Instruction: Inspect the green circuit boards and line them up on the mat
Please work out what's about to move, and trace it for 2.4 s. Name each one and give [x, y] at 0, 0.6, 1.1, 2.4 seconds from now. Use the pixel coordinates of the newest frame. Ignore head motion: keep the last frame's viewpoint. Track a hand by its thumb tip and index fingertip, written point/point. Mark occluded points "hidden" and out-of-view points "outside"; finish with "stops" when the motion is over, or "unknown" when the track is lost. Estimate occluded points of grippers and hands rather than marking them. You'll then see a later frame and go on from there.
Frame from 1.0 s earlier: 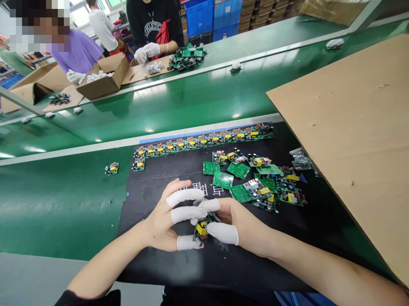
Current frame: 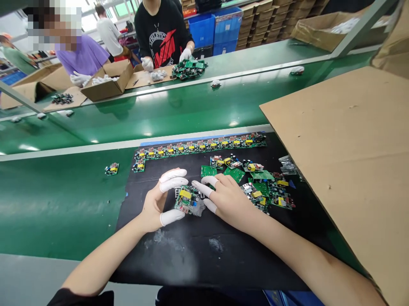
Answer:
small green circuit board with yellow transformer: [186, 200] [184, 189] [185, 193] [195, 199]
small grey cleaning wad: [198, 207] [197, 208] [204, 199] [206, 200]
left hand: [183, 213]/[184, 183] [183, 202]/[178, 174] [185, 207]/[184, 178] [194, 214]/[197, 188]
right hand: [207, 194]/[193, 181] [200, 211]/[197, 202] [203, 204]/[204, 197] [199, 204]/[206, 201]

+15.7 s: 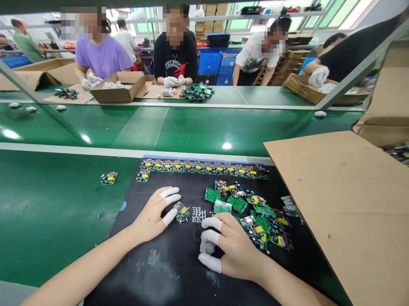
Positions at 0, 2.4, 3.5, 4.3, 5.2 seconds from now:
small green circuit board with yellow transformer: [182, 213] [184, 227] [184, 227] [187, 231] [187, 231]
small grey cleaning wad: [208, 247] hidden [197, 237] [194, 237] [192, 239]
left hand: [173, 207]/[181, 197] [181, 229]/[190, 214] [182, 237]/[185, 214] [188, 241]/[186, 216] [190, 239]/[187, 219]
right hand: [200, 246]/[206, 245] [196, 245]/[193, 237] [198, 241]/[193, 224] [202, 233]/[189, 226] [201, 236]/[188, 232]

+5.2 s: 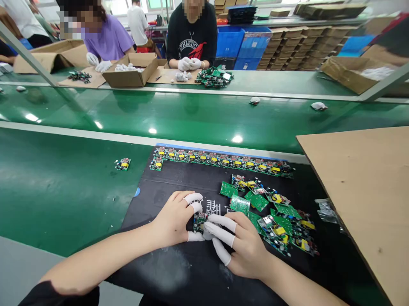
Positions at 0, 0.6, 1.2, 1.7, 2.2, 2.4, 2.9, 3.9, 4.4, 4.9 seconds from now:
small grey cleaning wad: [208, 233] [214, 230] [213, 222] [214, 222] [217, 218] [214, 223] stops
right hand: [218, 231]/[205, 226] [214, 229]/[209, 215] [215, 224]/[207, 217] [217, 223]/[205, 218] [222, 219]/[213, 211] [218, 228]/[200, 222] [221, 224]/[210, 216] [217, 226]/[203, 222] [216, 226]/[202, 219] [221, 224]/[210, 219]

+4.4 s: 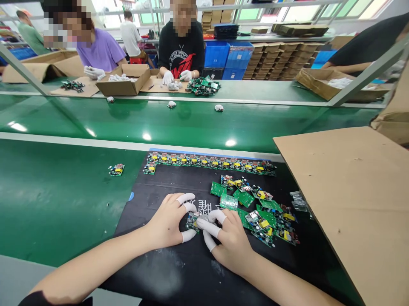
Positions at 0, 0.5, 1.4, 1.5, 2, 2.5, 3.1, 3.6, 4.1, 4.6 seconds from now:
small green circuit board with yellow transformer: [194, 222] [195, 222] [183, 211] [184, 214] [191, 213] [194, 217] stops
small grey cleaning wad: [204, 219] [206, 219] [203, 217] [202, 218] [207, 228] [206, 222] [206, 219] [207, 221] hidden hidden
left hand: [190, 227]/[195, 212] [190, 228]/[195, 212] [175, 207]/[178, 208] [175, 209]/[175, 214] [188, 220]/[191, 203] [192, 224]/[194, 207] [192, 224]/[194, 207] [193, 226]/[195, 207] [195, 227]/[197, 207] [192, 229]/[200, 206]
right hand: [207, 223]/[194, 217] [211, 221]/[200, 216] [211, 218]/[197, 213] [211, 219]/[196, 214] [211, 227]/[203, 212] [210, 220]/[199, 216] [203, 224]/[190, 216] [216, 220]/[202, 214] [215, 224]/[199, 209] [208, 218]/[197, 207]

